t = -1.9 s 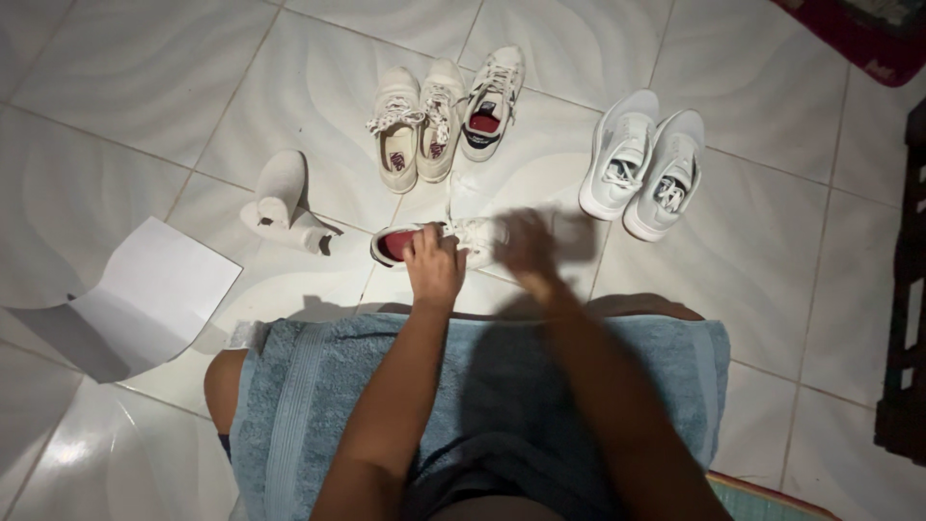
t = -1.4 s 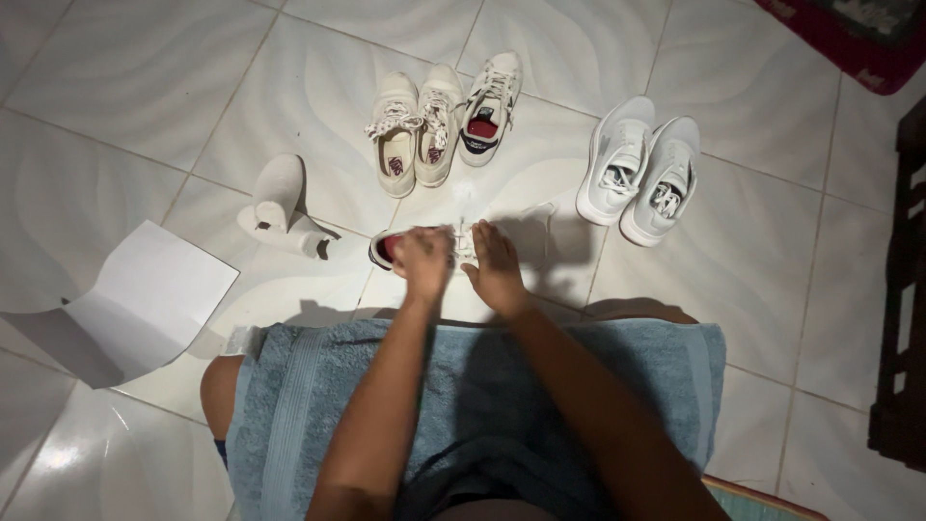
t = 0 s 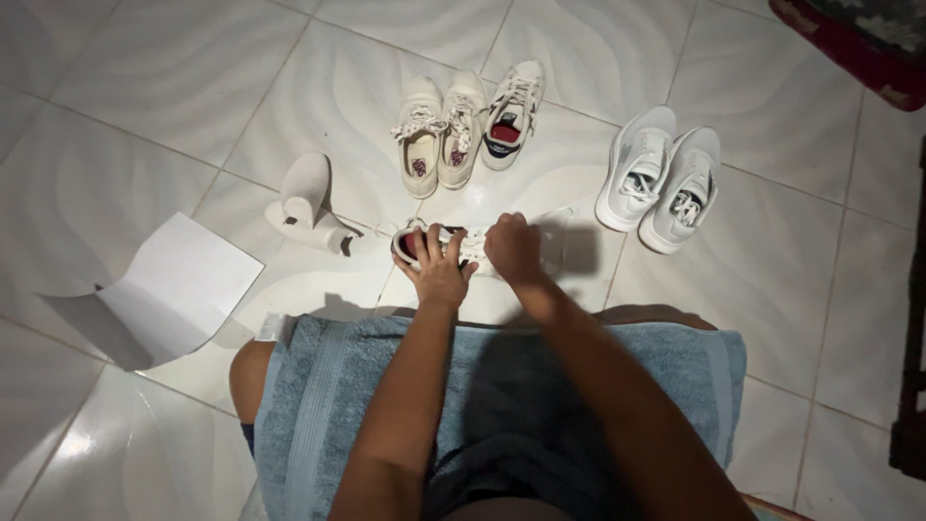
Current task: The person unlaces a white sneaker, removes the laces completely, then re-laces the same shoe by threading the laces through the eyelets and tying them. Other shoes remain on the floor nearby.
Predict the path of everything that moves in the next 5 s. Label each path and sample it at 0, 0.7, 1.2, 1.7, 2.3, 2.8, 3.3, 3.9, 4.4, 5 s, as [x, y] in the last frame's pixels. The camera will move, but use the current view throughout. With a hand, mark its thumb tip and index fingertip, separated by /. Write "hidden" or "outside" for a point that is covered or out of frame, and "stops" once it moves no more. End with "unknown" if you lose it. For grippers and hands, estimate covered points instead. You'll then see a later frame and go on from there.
white shoelace: [485, 242] [487, 246] [496, 250] [506, 247] [532, 232] [503, 246] [494, 240] [454, 219] [444, 224] [495, 247]
left hand: [477, 267]/[462, 232] [480, 267]/[464, 234] [480, 265]/[463, 233] [476, 264]/[461, 232] [477, 263]/[461, 232] [476, 262]/[462, 233] [491, 247]/[485, 247] [404, 187]/[416, 195] [410, 215]/[355, 217] [479, 259]/[470, 225]
right hand: [490, 239]/[491, 240] [490, 247]/[493, 243] [507, 251]/[508, 252] [523, 252]/[516, 247] [578, 206]/[557, 215] [562, 234]/[574, 232] [504, 259]/[504, 236] [505, 258]/[507, 236] [500, 257]/[505, 246] [499, 238]/[508, 228]

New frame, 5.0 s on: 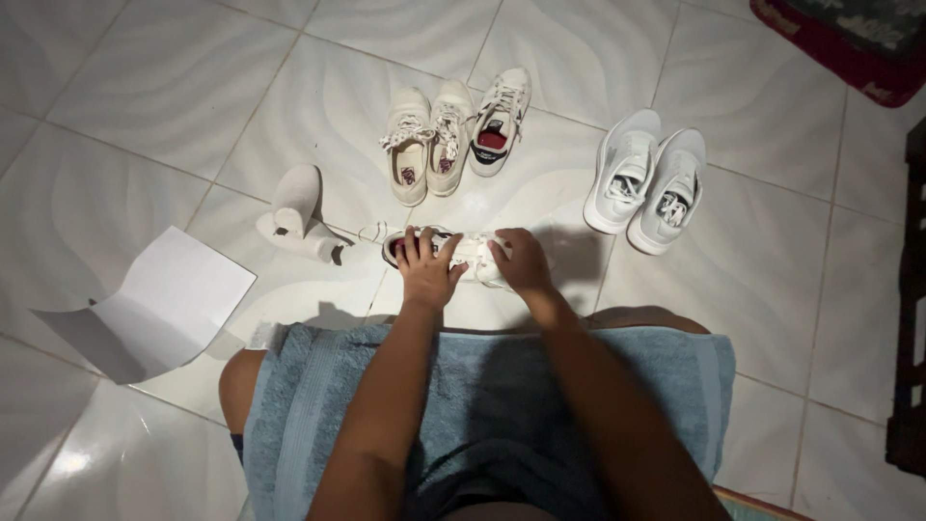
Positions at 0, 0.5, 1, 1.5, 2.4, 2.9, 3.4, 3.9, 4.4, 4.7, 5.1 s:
white sneaker with black logo and red insole: [460, 253] [454, 254] [456, 254] [459, 254] [461, 253] [459, 258] [454, 265] [454, 265] [454, 265] [454, 265] [445, 265]
white shoelace: [485, 253] [486, 254] [517, 239] [548, 245] [487, 254] [432, 235] [449, 244] [485, 230] [539, 223] [504, 236] [470, 273]
left hand: [469, 266]/[459, 232] [475, 271]/[445, 225] [476, 271]/[449, 233] [476, 270]/[448, 233] [490, 271]/[485, 260] [381, 203]/[380, 196] [456, 244]/[451, 205] [469, 240]/[477, 265] [453, 232]/[460, 253] [441, 230]/[454, 242] [465, 298]/[467, 274]
right hand: [489, 244]/[497, 234] [496, 247]/[500, 244] [556, 212]/[552, 206] [649, 190]/[650, 169] [491, 279]/[500, 233] [487, 284]/[497, 237] [453, 257]/[446, 228] [499, 216]/[504, 199] [640, 203]/[654, 198] [559, 238]/[562, 227] [475, 305]/[479, 269]

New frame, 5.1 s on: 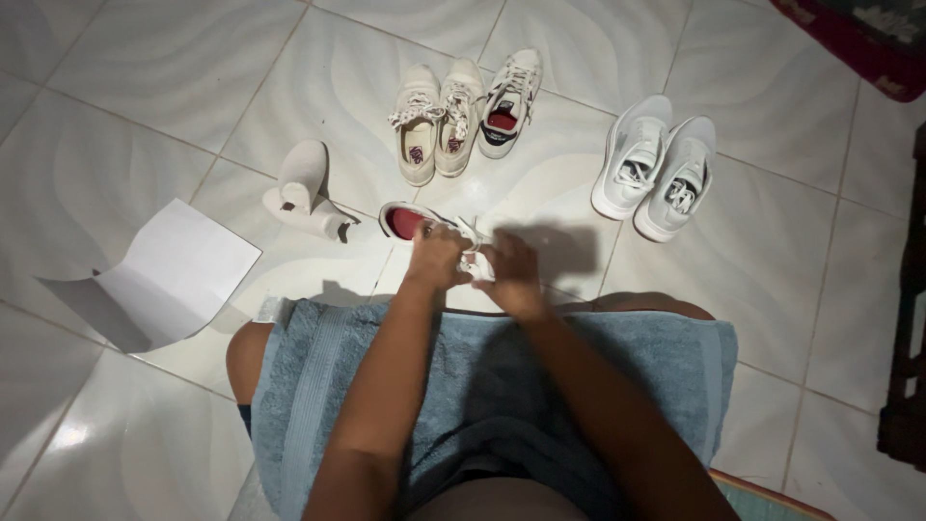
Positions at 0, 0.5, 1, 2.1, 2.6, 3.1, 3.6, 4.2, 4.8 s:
white shoelace: [472, 253] [477, 232] [468, 238] [488, 212] [461, 240] [472, 253] [469, 247] [483, 237] [463, 175]
left hand: [466, 279]/[469, 255] [485, 242]/[479, 236] [452, 227]/[464, 236] [413, 210]/[431, 204] [450, 217]/[467, 219] [471, 236]/[485, 246] [470, 236]/[481, 243] [474, 230]/[477, 252] [391, 195]/[406, 212]
right hand: [475, 286]/[481, 250] [487, 273]/[487, 243] [486, 246]/[493, 212] [558, 212]/[540, 207] [499, 266]/[487, 246] [492, 236]/[484, 222] [504, 229]/[498, 214] [482, 246]/[480, 196] [537, 145]/[523, 169]

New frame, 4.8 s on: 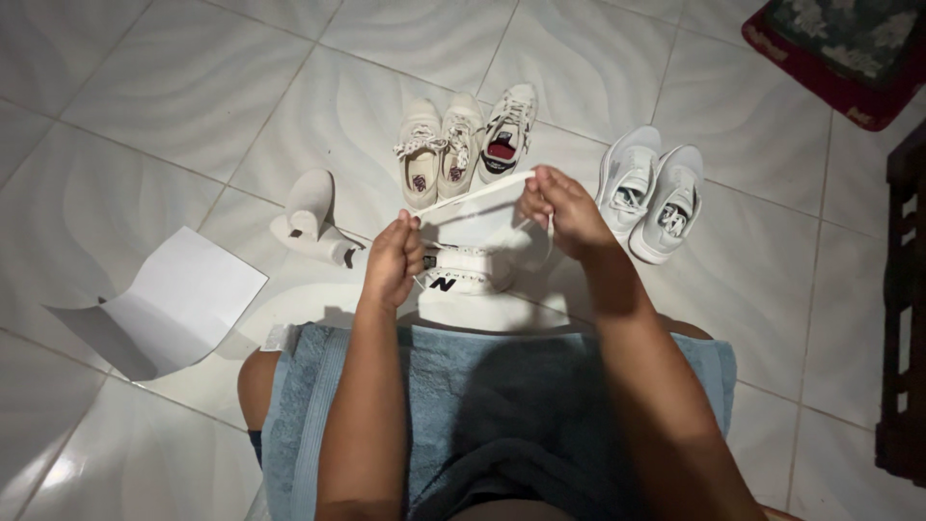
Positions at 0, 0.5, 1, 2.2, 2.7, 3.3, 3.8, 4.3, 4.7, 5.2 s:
white sneaker with black logo and red insole: [457, 269] [457, 269] [457, 269] [457, 269] [457, 269] [457, 269] [457, 269] [446, 262] [465, 262] [575, 186]
white shoelace: [472, 195] [460, 222] [459, 232] [422, 259] [444, 236] [407, 238] [414, 243] [415, 257] hidden hidden
left hand: [401, 214]/[415, 230] [441, 223]/[454, 237] [455, 233]/[465, 243] [387, 214]/[401, 206] [446, 233]/[439, 208] [390, 224]/[421, 213] [400, 223]/[422, 238] [402, 254]/[401, 240] [432, 271]/[422, 253] [419, 254]/[418, 239]
right hand: [543, 167]/[530, 190] [465, 223]/[455, 221] [453, 229]/[445, 224] [438, 270]/[431, 261] [449, 259]/[444, 221] [415, 254]/[407, 237] [422, 254]/[421, 242] [425, 275]/[415, 266] [441, 286]/[432, 304] [563, 220]/[572, 212]

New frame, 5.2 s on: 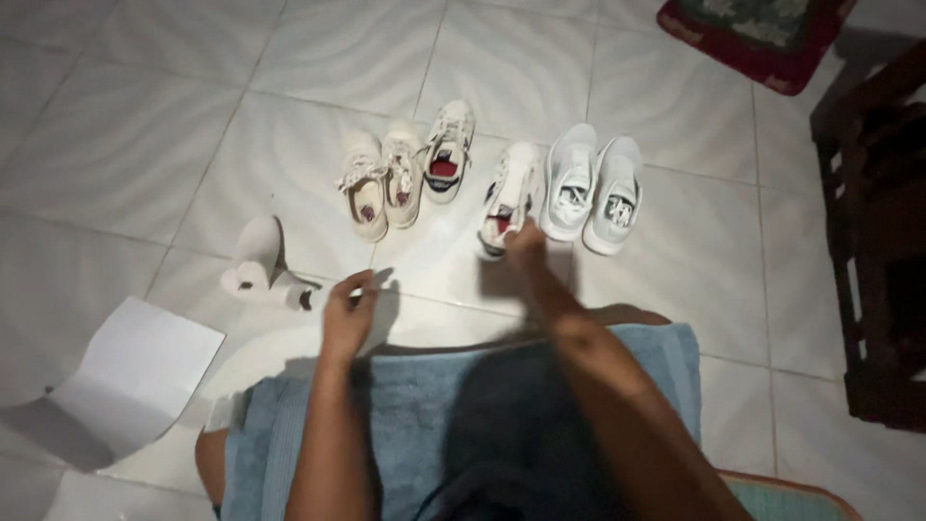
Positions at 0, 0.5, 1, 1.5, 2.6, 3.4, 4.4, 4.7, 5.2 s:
white sneaker with black logo and red insole: [447, 151] [447, 151] [450, 163] [435, 251] [430, 251] [434, 265] stops
left hand: [372, 287]/[369, 272] [250, 368]/[224, 371] [248, 391]/[228, 399] [264, 379]/[236, 343] [434, 285]/[433, 270] [434, 295]/[429, 292] [436, 291]/[433, 285] [432, 288]/[433, 282] [435, 296]/[435, 286]
right hand: [513, 227]/[521, 218] [533, 204]/[543, 197] [448, 206]/[442, 186] [419, 314]/[415, 295] [444, 286]/[444, 285] [445, 289]/[449, 287] [445, 289]/[444, 288] [442, 294]/[443, 290] [446, 289]/[443, 298]

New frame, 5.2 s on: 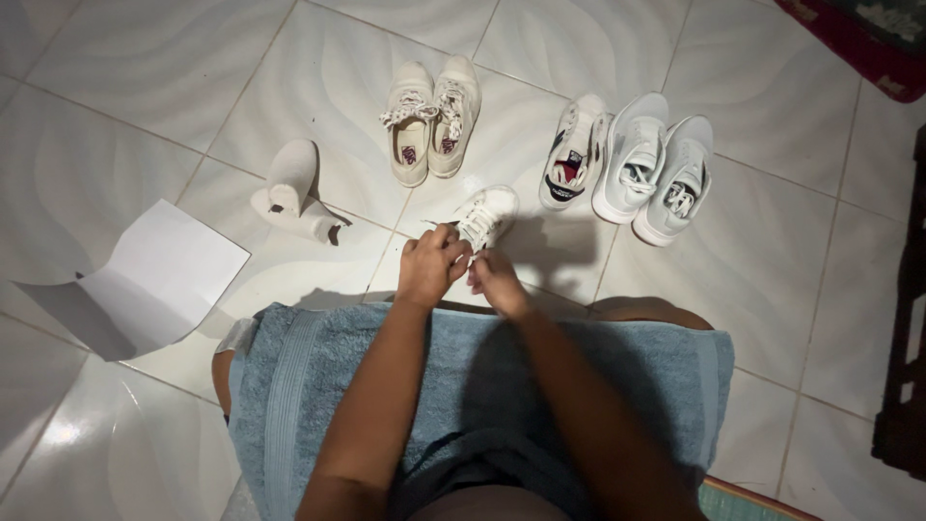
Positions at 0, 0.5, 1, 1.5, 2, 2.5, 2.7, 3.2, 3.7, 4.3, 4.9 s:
left hand: [465, 263]/[467, 253] [466, 260]/[468, 249] [464, 261]/[466, 251] [468, 261]/[467, 251] [467, 263]/[468, 251] [470, 265]/[469, 256] [476, 288]/[468, 242] [451, 275]/[459, 252] [442, 240]/[432, 235] [447, 243]/[449, 239] [461, 248]/[463, 248]
right hand: [476, 257]/[471, 265] [475, 259]/[477, 257] [479, 252]/[473, 256] [473, 260]/[479, 258] [473, 264]/[477, 264] [495, 243]/[494, 244] [493, 247]/[496, 239] [491, 255]/[493, 251] [490, 255]/[492, 244] [453, 248]/[468, 232] [472, 250]/[475, 247]

